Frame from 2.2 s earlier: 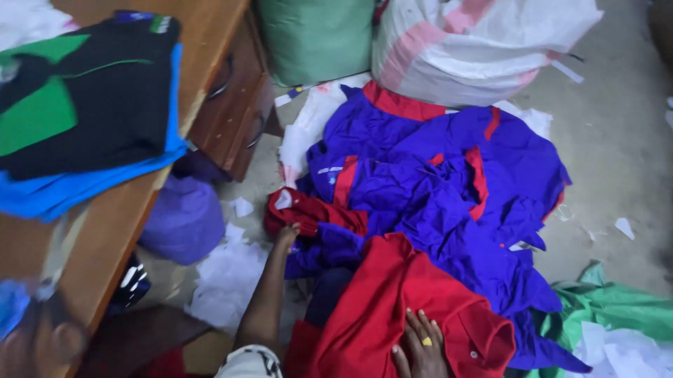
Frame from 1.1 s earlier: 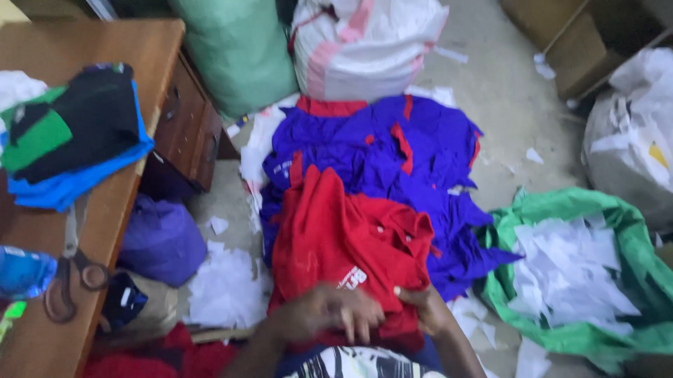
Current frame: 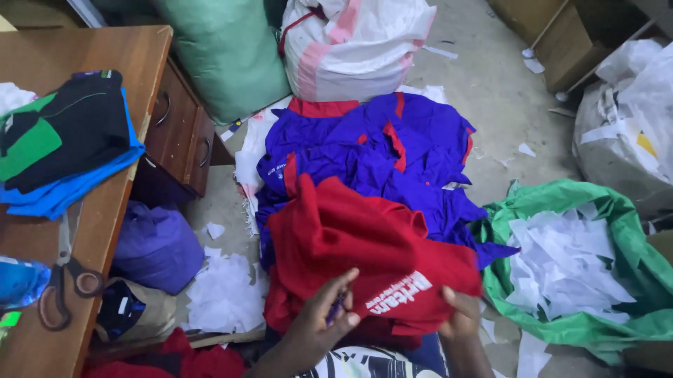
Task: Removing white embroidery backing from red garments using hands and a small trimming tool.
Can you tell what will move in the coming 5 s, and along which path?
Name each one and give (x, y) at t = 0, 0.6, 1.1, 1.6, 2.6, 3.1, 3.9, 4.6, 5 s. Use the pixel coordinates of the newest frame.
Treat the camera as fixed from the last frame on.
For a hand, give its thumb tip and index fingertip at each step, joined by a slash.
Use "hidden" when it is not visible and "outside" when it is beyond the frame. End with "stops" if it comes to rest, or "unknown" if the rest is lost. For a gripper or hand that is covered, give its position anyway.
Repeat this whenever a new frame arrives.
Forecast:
red polo shirt with white Britam logo: (366, 262) (352, 265) (347, 264) (346, 264) (344, 264) (344, 262) (346, 258) (357, 262) (358, 261)
small purple thread snips: (335, 308) (364, 297) (358, 298) (359, 296) (357, 289) (356, 287) (335, 263) (355, 295) (361, 295)
left hand: (354, 320)/(355, 275) (366, 306)/(365, 278) (362, 305)/(359, 275) (363, 305)/(358, 276) (353, 300)/(355, 274) (351, 299)/(353, 274) (342, 272)/(341, 249) (358, 303)/(360, 276) (362, 302)/(366, 276)
right hand: (445, 293)/(444, 262) (406, 290)/(395, 282) (401, 293)/(389, 285) (395, 285)/(373, 280) (395, 282)/(375, 278) (396, 291)/(384, 284) (381, 306)/(375, 316) (406, 282)/(384, 280) (400, 291)/(390, 280)

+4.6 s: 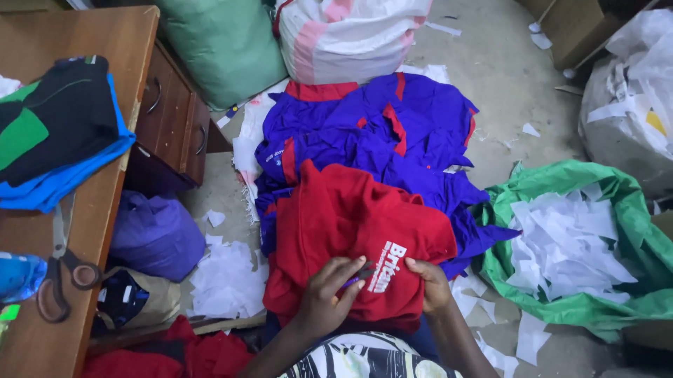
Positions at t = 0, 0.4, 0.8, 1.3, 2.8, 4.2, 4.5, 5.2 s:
right hand: (410, 263)/(388, 261) (404, 271)/(394, 261) (405, 276)/(395, 262) (404, 277)/(395, 258) (404, 280)/(394, 276) (398, 285)/(394, 260) (399, 285)/(392, 259) (410, 274)/(396, 274)

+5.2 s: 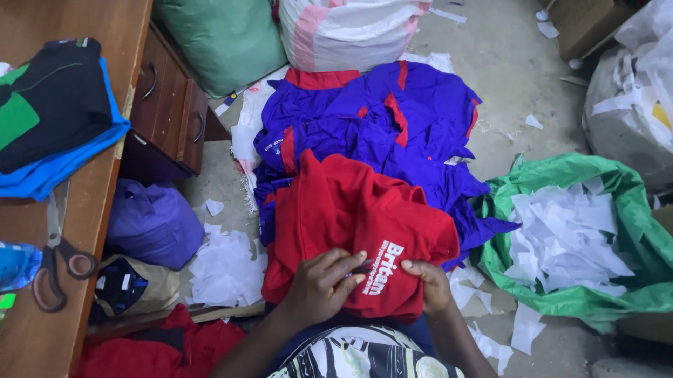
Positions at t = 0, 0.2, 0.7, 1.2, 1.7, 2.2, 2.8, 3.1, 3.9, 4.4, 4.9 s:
left hand: (360, 277)/(362, 254) (358, 288)/(363, 264) (357, 287)/(362, 265) (354, 280)/(364, 268) (355, 285)/(362, 265) (353, 283)/(361, 263) (353, 283)/(360, 264) (352, 285)/(360, 268) stops

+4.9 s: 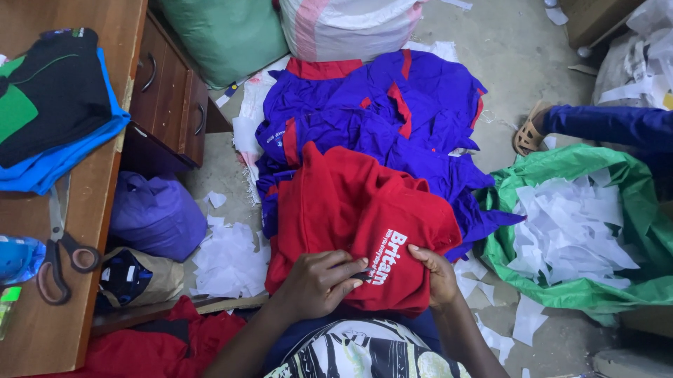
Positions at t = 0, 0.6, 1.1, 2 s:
left hand: (356, 281)/(364, 263) (357, 280)/(364, 262) (359, 281)/(362, 265) (353, 282)/(350, 262)
right hand: (417, 253)/(405, 252) (416, 253)/(401, 254) (412, 253)/(395, 253) (413, 242)/(387, 245)

